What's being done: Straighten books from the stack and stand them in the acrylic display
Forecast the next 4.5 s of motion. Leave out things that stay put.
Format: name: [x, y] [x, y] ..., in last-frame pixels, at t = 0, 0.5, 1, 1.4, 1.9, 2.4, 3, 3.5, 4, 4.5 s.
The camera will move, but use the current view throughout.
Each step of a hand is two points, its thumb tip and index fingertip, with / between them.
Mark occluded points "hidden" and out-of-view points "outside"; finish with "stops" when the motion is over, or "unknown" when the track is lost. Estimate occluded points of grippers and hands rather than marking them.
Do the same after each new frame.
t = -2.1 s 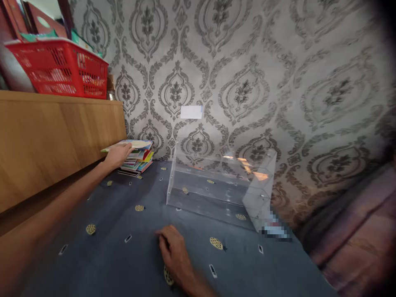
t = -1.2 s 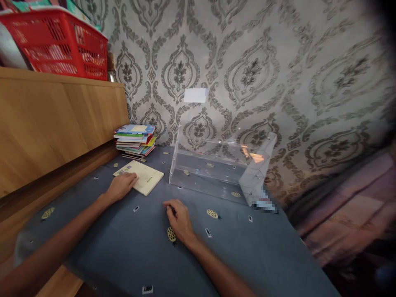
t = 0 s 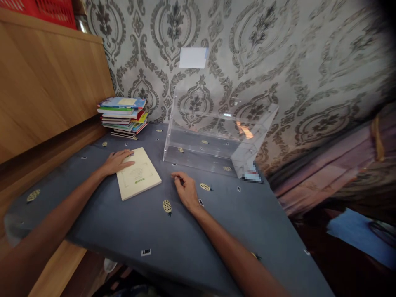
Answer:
cream paperback book: [137, 172] [145, 193] [163, 205] [180, 204] [179, 206] [179, 206] [178, 206] [178, 205] [178, 204] [183, 202]
left hand: [133, 161]/[134, 153] [146, 177]/[150, 166] [166, 186]/[170, 175] [178, 177]/[179, 172] [171, 173]/[177, 174] [171, 175]/[177, 174] [177, 178]/[184, 176] [192, 180]/[199, 178] [194, 186]/[204, 185] [199, 267]/[211, 224]
right hand: [176, 177]/[169, 176] [177, 179]/[170, 176] [184, 182]/[177, 178] [193, 183]/[186, 179] [187, 184]/[183, 177] [195, 182]/[190, 176] [200, 181]/[194, 172] [204, 177]/[199, 169] stops

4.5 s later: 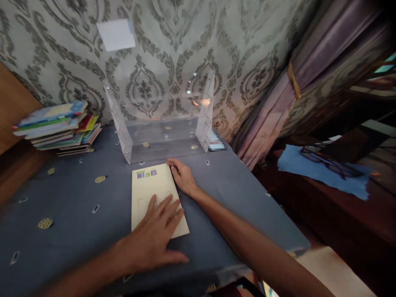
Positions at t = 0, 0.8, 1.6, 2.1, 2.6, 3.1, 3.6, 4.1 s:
cream paperback book: [157, 200] [153, 190] [152, 190] [152, 190] [151, 194] [143, 188] [145, 178] [145, 179]
left hand: [185, 259]/[187, 211] [172, 221]/[179, 200] [172, 220]/[176, 203] [172, 220]/[178, 202] [170, 230]/[175, 220] [133, 213]/[130, 214] [139, 195]/[147, 188] [171, 191]/[170, 177]
right hand: [172, 167]/[165, 161] [171, 168]/[164, 164] [176, 187]/[169, 186] [176, 190]/[168, 189] [175, 185]/[168, 185] [175, 182]/[167, 179] [177, 178]/[169, 175] [178, 177]/[170, 175]

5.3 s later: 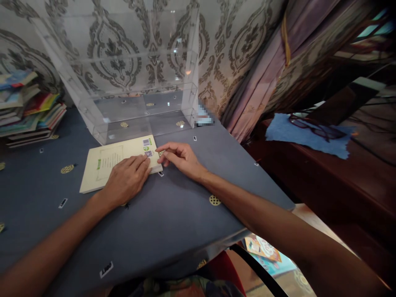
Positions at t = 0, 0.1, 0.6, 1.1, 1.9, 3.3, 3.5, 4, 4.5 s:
cream paperback book: [121, 163] [122, 162] [121, 161] [121, 165] [117, 187] [108, 183] stops
left hand: [149, 169]/[151, 161] [150, 170]/[150, 161] [130, 160]/[133, 156] [105, 154]/[105, 155] [89, 196]/[94, 190] [128, 219]/[125, 199] [131, 211]/[130, 195] [127, 207]/[129, 196] [128, 208]/[130, 196]
right hand: [162, 153]/[153, 153] [162, 159]/[152, 157] [160, 166]/[153, 165] [161, 166]/[152, 165] [140, 161]/[132, 155] [138, 189]/[128, 191] [139, 189]/[128, 191] [139, 185]/[129, 188] [140, 191]/[131, 193]

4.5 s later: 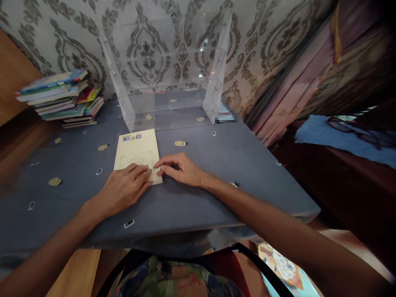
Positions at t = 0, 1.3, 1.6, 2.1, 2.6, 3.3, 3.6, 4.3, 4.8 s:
cream paperback book: [137, 158] [136, 173] [136, 172] [136, 156] [133, 153] [130, 155] stops
left hand: [151, 181]/[151, 174] [117, 145]/[115, 152] [114, 145]/[111, 154] [107, 144]/[106, 153] [137, 147]/[137, 150] [162, 157]/[156, 153] [156, 162]/[151, 161] stops
right hand: [161, 169]/[153, 170] [161, 185]/[155, 175] [161, 181]/[153, 172] [167, 148]/[159, 144] [172, 143]/[163, 135] [171, 146]/[161, 139] [168, 153]/[155, 145] [169, 151]/[157, 142] [168, 154]/[155, 148]

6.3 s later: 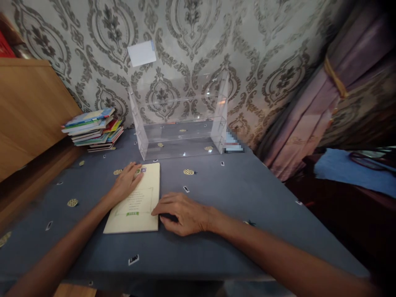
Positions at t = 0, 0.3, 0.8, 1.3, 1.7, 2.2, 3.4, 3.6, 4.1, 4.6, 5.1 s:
cream paperback book: [137, 196] [142, 194] [142, 194] [144, 190] [145, 186] [145, 187] [153, 195] [152, 193] [154, 175] stops
left hand: [141, 173]/[141, 166] [146, 168]/[143, 163] [146, 167]/[143, 165] [142, 166]/[140, 156] [141, 165]/[141, 156] [150, 169]/[151, 164] [172, 170]/[168, 172] [172, 200]/[169, 184] [156, 193]/[164, 179] [172, 188]/[172, 174] [173, 181]/[173, 176]
right hand: [161, 218]/[151, 220] [164, 205]/[157, 205] [153, 243]/[151, 206] [156, 224]/[155, 201] [158, 219]/[156, 197] [158, 220]/[156, 197] [180, 174]/[181, 176] [181, 175]/[182, 176] [181, 175]/[180, 177] [183, 169]/[179, 170] [183, 166]/[177, 166]

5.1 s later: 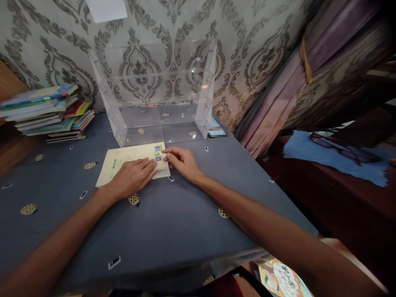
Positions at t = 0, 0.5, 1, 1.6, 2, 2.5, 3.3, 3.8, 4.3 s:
left hand: [155, 172]/[156, 165] [154, 170]/[157, 165] [156, 177]/[157, 166] [113, 185]/[115, 166] [102, 187]/[107, 170] [99, 180]/[109, 172] [97, 176]/[109, 175] [100, 183]/[108, 174] [131, 189]/[130, 175]
right hand: [167, 154]/[160, 154] [167, 154]/[161, 153] [166, 160]/[159, 160] [157, 173]/[160, 176] [136, 184]/[136, 183] [112, 188]/[98, 180] [113, 188]/[100, 189] [115, 191]/[108, 192] [168, 164]/[162, 162]

